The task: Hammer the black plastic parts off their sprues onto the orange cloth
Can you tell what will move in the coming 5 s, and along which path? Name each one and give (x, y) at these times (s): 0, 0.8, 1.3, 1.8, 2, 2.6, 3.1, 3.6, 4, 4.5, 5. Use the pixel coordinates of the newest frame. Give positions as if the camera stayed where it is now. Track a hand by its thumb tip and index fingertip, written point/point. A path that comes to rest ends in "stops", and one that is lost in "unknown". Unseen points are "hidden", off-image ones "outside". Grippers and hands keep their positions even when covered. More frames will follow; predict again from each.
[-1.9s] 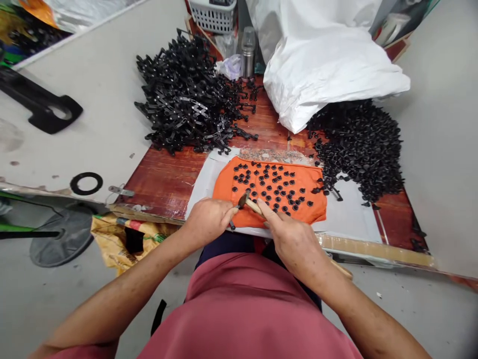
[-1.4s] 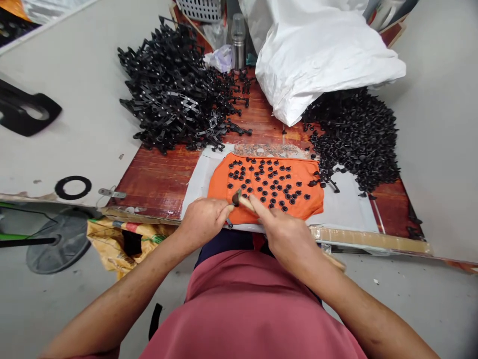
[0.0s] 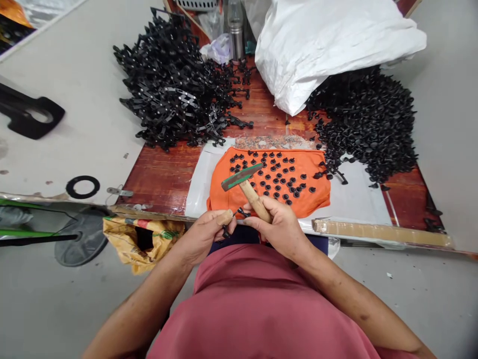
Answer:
small hammer with green head and wooden handle: (250, 193) (253, 191) (228, 194) (233, 187) (233, 188) (234, 187) (230, 189) (226, 192) (227, 191) (262, 198) (258, 199)
left hand: (234, 212)/(229, 234) (233, 216)/(229, 235) (230, 213)/(223, 228) (231, 208)/(224, 222) (229, 205)/(221, 221) (229, 206)/(219, 222) (229, 208)/(220, 222) stops
right hand: (244, 218)/(245, 212) (243, 217)/(243, 206) (240, 207)/(234, 205) (243, 204)/(235, 198) (243, 203)/(236, 195) (243, 202)/(237, 195) (240, 201)/(239, 205) (241, 202)/(240, 207) (240, 202)/(239, 206) (275, 215)/(262, 194) (270, 219)/(256, 192)

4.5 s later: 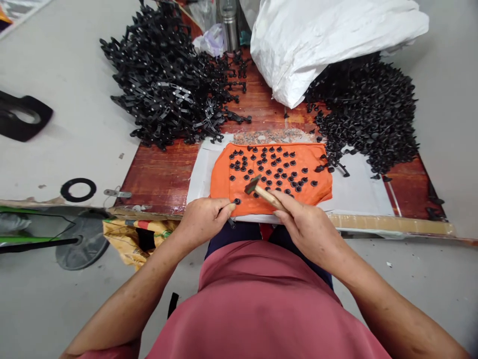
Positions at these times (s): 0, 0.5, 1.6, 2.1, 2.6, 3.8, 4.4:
small hammer with green head and wooden handle: (264, 193) (261, 195) (249, 202) (274, 208) (269, 212) (242, 177) (240, 176)
black plastic link piece: (232, 212) (233, 212) (232, 215) (209, 192) (222, 178) (225, 180) (218, 189)
left hand: (233, 205)/(221, 220) (234, 204)/(224, 220) (232, 207)/(220, 220) (215, 196)/(219, 184) (223, 178)/(222, 187) (225, 180)/(222, 183) (219, 181)/(221, 179)
right hand: (278, 211)/(264, 190) (273, 215)/(258, 188) (271, 219)/(250, 194) (285, 224)/(271, 201) (280, 225)/(267, 204) (267, 194)/(243, 169) (261, 191)/(239, 170)

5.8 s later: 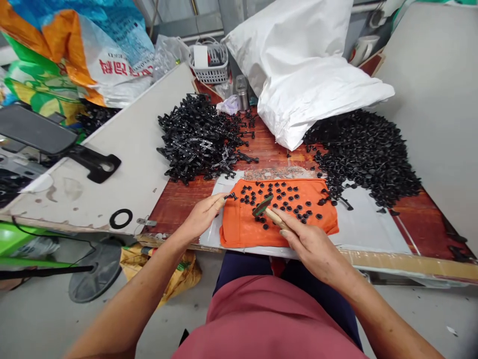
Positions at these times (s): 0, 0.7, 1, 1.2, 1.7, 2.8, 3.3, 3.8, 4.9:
small hammer with green head and wooden handle: (271, 213) (275, 218) (274, 218) (274, 219) (275, 219) (247, 195) (250, 189) (351, 198) (276, 265)
black plastic link piece: (226, 198) (224, 209) (228, 211) (225, 211) (235, 210) (237, 209) (233, 212) hidden hidden
left hand: (225, 199)/(232, 196) (232, 201)/(236, 194) (234, 202)/(237, 200) (228, 194)/(227, 201) (236, 193)/(235, 198) (235, 195)/(234, 194) (236, 196)/(236, 196) (215, 137)/(204, 120) (268, 221)/(265, 212)
right hand: (284, 230)/(269, 208) (285, 232)/(270, 213) (285, 232)/(271, 211) (285, 232)/(271, 212) (285, 232)/(271, 213) (264, 207)/(247, 188) (266, 207)/(255, 186) (353, 211)/(350, 209) (283, 248)/(276, 252)

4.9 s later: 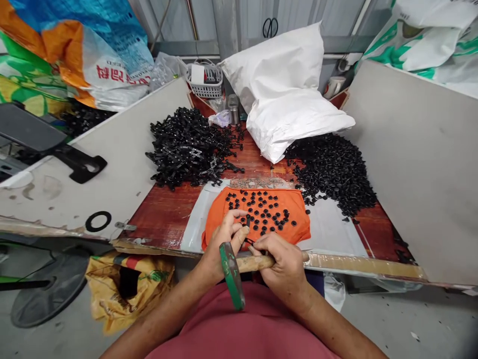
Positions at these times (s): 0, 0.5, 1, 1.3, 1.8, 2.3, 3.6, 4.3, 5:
small hammer with green head and wooden handle: (250, 264) (278, 255) (269, 258) (268, 256) (266, 238) (248, 222) (246, 219) (271, 245) (264, 231)
black plastic link piece: (249, 242) (229, 238) (233, 238) (232, 239) (234, 236) (233, 237) (241, 238) (238, 230) (240, 230)
left hand: (246, 225)/(245, 217) (230, 225)/(226, 240) (234, 227)/(229, 238) (235, 226)/(229, 239) (234, 225)/(230, 238) (235, 227)/(228, 240) (235, 243)/(241, 238) (238, 230)/(235, 235) (240, 231)/(238, 234)
right hand: (258, 249)/(252, 253) (287, 270)/(275, 250) (279, 272)/(266, 252) (280, 270)/(266, 250) (280, 252)/(267, 233) (264, 235)/(251, 215) (260, 231)/(246, 213) (281, 258)/(268, 237) (277, 247)/(265, 224)

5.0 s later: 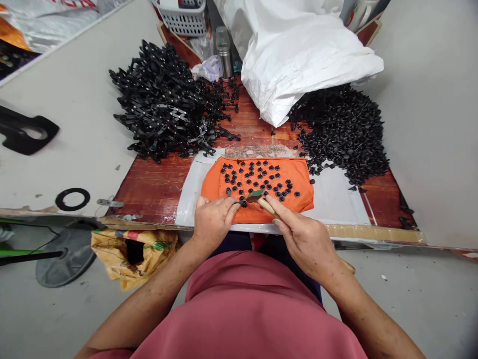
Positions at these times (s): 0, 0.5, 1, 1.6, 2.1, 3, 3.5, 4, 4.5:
small hammer with green head and wooden handle: (264, 204) (257, 206) (259, 205) (262, 213) (241, 205) (277, 225) (277, 225) (274, 208) (259, 197)
black plastic link piece: (238, 203) (238, 203) (225, 208) (205, 195) (231, 223) (234, 207) (237, 207) stops
left hand: (238, 204)/(236, 208) (238, 204)/(235, 208) (221, 217)/(229, 218) (217, 184)/(211, 181) (229, 220)/(230, 208) (231, 192)/(230, 199) stops
right hand: (279, 220)/(266, 197) (274, 224)/(261, 200) (272, 218)/(259, 198) (275, 229)/(260, 208) (242, 216)/(247, 224) (281, 237)/(274, 225) (280, 237)/(274, 227) (287, 223)/(274, 203) (270, 214)/(258, 191)

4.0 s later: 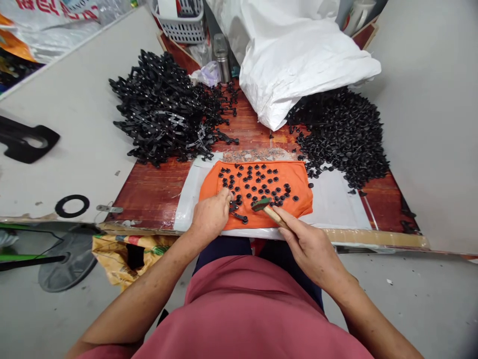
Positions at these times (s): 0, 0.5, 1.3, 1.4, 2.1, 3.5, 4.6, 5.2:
small hammer with green head and wooden handle: (271, 212) (256, 202) (309, 210) (313, 210) (311, 209) (295, 220) (333, 209) (366, 175)
black plastic link piece: hidden hidden hidden hidden hidden hidden (325, 116) (314, 165)
left hand: (228, 198)/(229, 201) (229, 197)/(228, 201) (158, 94)/(135, 67) (170, 103)/(154, 85) (258, 206)/(254, 206) (266, 210)/(265, 212) (331, 117)/(335, 114) (323, 140)/(316, 140)
right hand: (284, 229)/(271, 208) (267, 219)/(256, 195) (313, 224)/(305, 201) (316, 225)/(311, 202) (315, 222)/(311, 206) (295, 223)/(285, 218) (332, 219)/(326, 219) (354, 175)/(339, 170)

